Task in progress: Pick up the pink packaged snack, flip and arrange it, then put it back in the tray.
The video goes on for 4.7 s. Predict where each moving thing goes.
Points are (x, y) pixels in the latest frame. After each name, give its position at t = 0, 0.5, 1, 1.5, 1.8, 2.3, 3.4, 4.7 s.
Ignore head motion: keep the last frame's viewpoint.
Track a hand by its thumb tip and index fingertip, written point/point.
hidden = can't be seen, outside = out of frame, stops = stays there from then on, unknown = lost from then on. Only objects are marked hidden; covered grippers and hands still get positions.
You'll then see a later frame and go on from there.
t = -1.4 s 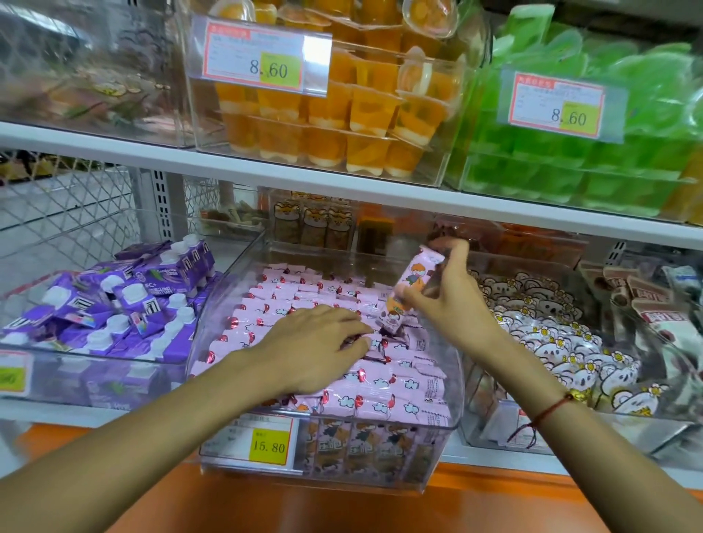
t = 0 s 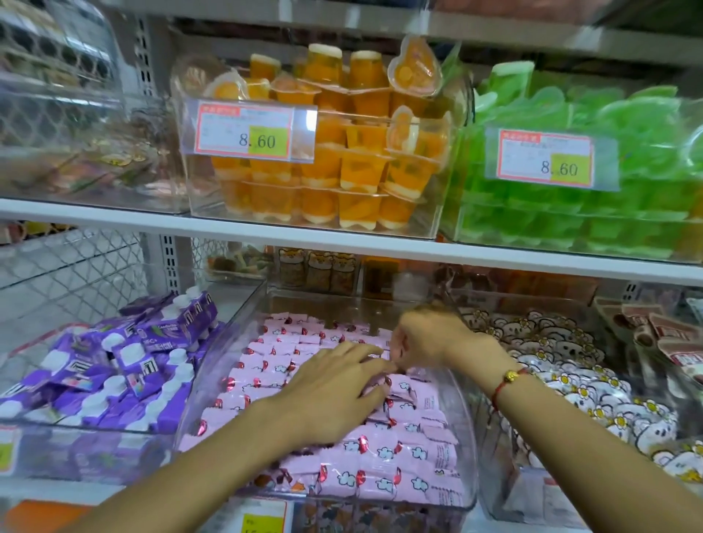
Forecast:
pink snack packet: hidden (388, 349) (422, 319) (375, 319) (399, 311) (405, 326) hidden hidden
left hand: (392, 382)/(401, 356) (384, 384)/(397, 371) (374, 308)/(370, 306) (357, 299)/(362, 330) (355, 306)/(374, 344) (381, 379)/(390, 366) (376, 367)/(381, 356) (374, 333)/(377, 337)
right hand: (389, 362)/(391, 350) (392, 345)/(391, 354) (463, 294)/(456, 300) (395, 328)/(398, 279) (396, 324)/(402, 298) (401, 331)/(418, 294) (393, 354)/(384, 353) (463, 289)/(457, 287)

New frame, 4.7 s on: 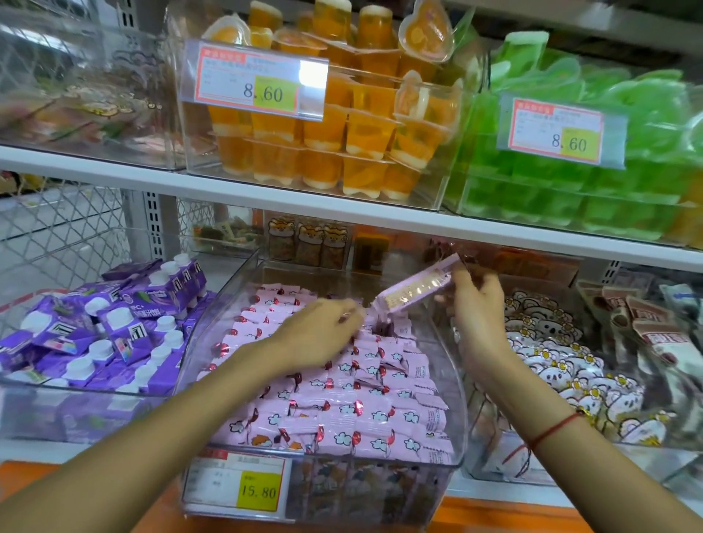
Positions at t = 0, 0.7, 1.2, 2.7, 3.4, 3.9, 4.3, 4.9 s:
pink snack packet: (417, 288) (379, 306) (404, 286) hidden hidden hidden hidden hidden
pink snack packet: hidden hidden hidden hidden hidden hidden (383, 302) (388, 276)
left hand: (369, 305)/(371, 310) (381, 277)/(384, 309) (372, 343)/(379, 337) (362, 342)/(361, 325) (376, 330)/(385, 314) (373, 332)/(382, 318) (374, 333)/(382, 320) (377, 295)/(387, 259)
right hand: (459, 265)/(453, 263) (393, 319)/(381, 278) (394, 287)/(416, 267) (432, 321)/(422, 314) (377, 315)/(377, 306) (379, 313)/(378, 299) (388, 282)/(386, 285) (419, 263)/(411, 263)

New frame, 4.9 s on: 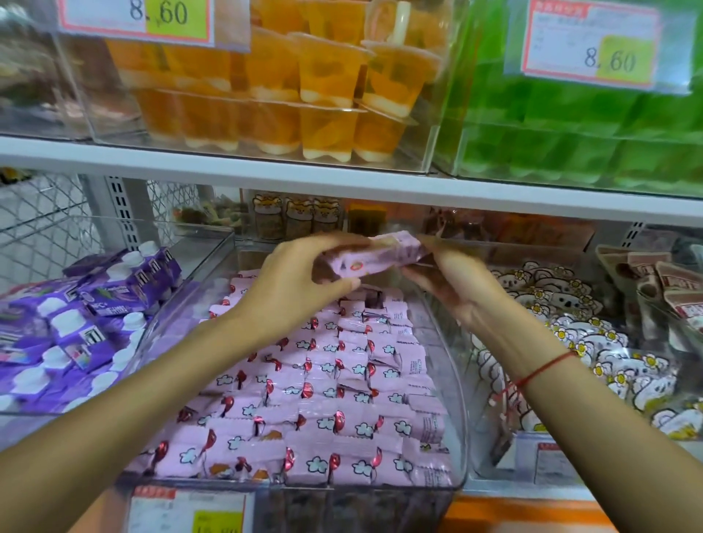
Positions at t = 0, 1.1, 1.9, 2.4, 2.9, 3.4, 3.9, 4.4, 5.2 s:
pink snack packet: (376, 256) (384, 276) hidden hidden hidden hidden hidden hidden hidden
pink snack packet: hidden hidden hidden (364, 258) (366, 245) (388, 242) (375, 264) (371, 297) hidden
left hand: (363, 281)/(373, 237) (350, 300)/(357, 300) (350, 296)/(368, 281) (352, 301)/(368, 291) (357, 248)/(353, 244) (345, 251)/(347, 256) (344, 301)/(353, 296) (343, 302)/(348, 304) (404, 448)/(413, 403)
right hand: (413, 238)/(404, 239) (379, 269)/(397, 252) (364, 285)/(370, 284) (376, 218)/(375, 233) (405, 232)/(395, 242) (377, 250)/(392, 232) (368, 266)/(374, 236) (381, 286)/(353, 286) (433, 476)/(429, 447)

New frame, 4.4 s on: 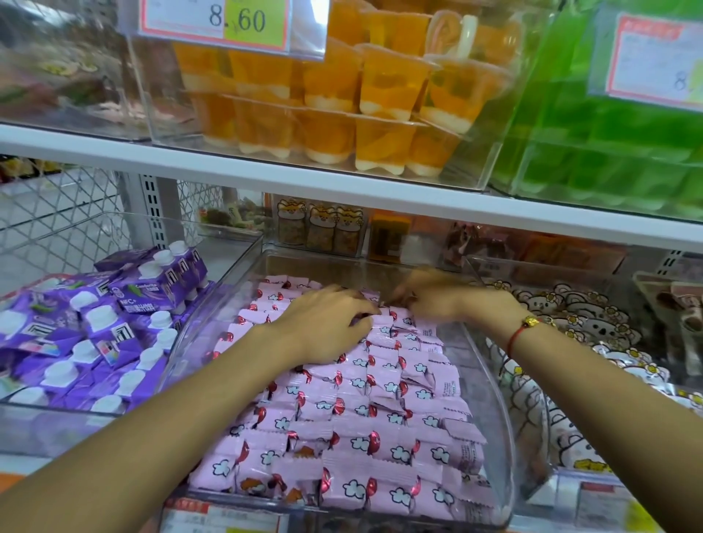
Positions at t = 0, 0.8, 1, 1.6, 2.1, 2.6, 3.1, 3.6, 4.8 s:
pink snack packet: hidden (472, 506) (472, 506) (546, 414) (511, 423) (569, 433) (524, 489) (483, 520) outside
left hand: (372, 314)/(376, 316) (451, 480)/(453, 429) (454, 476)/(461, 438) (473, 478)/(513, 355) (522, 428)/(487, 396) (502, 512)/(480, 404) (433, 472)/(429, 464) (441, 480)/(425, 463) (453, 495)/(459, 464)
right hand: (409, 300)/(379, 298) (477, 511)/(468, 478) (472, 517)/(480, 507) (625, 358)/(603, 366) (576, 366)/(547, 351) (585, 406)/(593, 373) (528, 460)/(548, 395) (485, 515)/(497, 467) (451, 433)/(442, 389)

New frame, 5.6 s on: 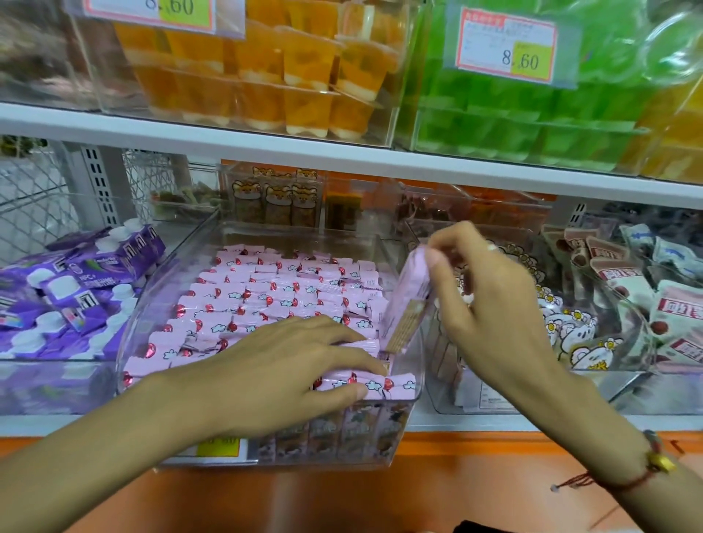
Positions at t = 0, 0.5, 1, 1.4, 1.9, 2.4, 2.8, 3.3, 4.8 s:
pink snack packet: (405, 302) (397, 298) (415, 262) (406, 278) (396, 311) (390, 360) (391, 352) stops
right hand: (429, 249)/(426, 258) (436, 256)/(424, 257) (394, 290)/(392, 270) (418, 277)/(414, 236) (389, 306)/(392, 263) (374, 352)/(382, 348) (381, 302)/(371, 295) (371, 306)/(370, 306) (399, 255)/(403, 254)

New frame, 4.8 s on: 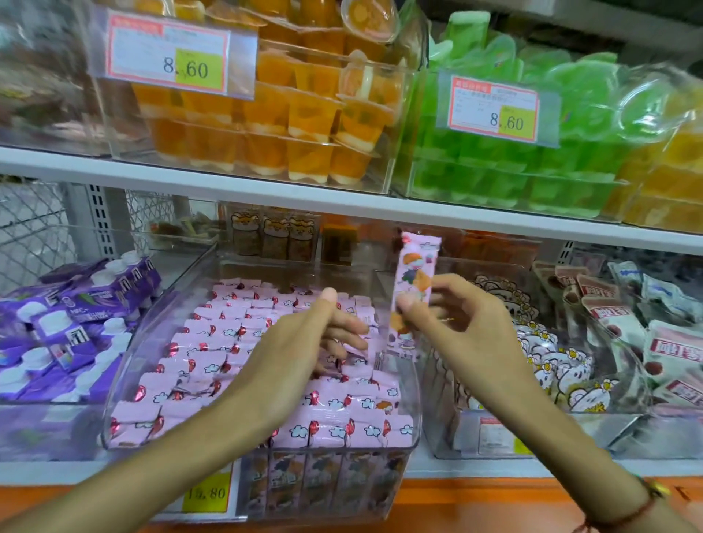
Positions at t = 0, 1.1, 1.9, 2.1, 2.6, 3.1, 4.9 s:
pink snack packet: (412, 292) (385, 360) hidden hidden hidden hidden hidden
pink snack packet: hidden hidden hidden hidden (389, 314) (405, 314) (382, 339)
left hand: (337, 289)/(370, 333) (383, 396)/(389, 374) (375, 367)/(383, 361) (361, 356)/(373, 350) (364, 365)/(376, 362) (379, 312)/(379, 298) (345, 348)/(372, 357)
right hand: (395, 298)/(400, 297) (371, 359)/(378, 333) (368, 329)/(369, 321) (366, 328)/(366, 327) (411, 273)/(412, 279) (447, 286)/(429, 282) (367, 342)/(373, 312)

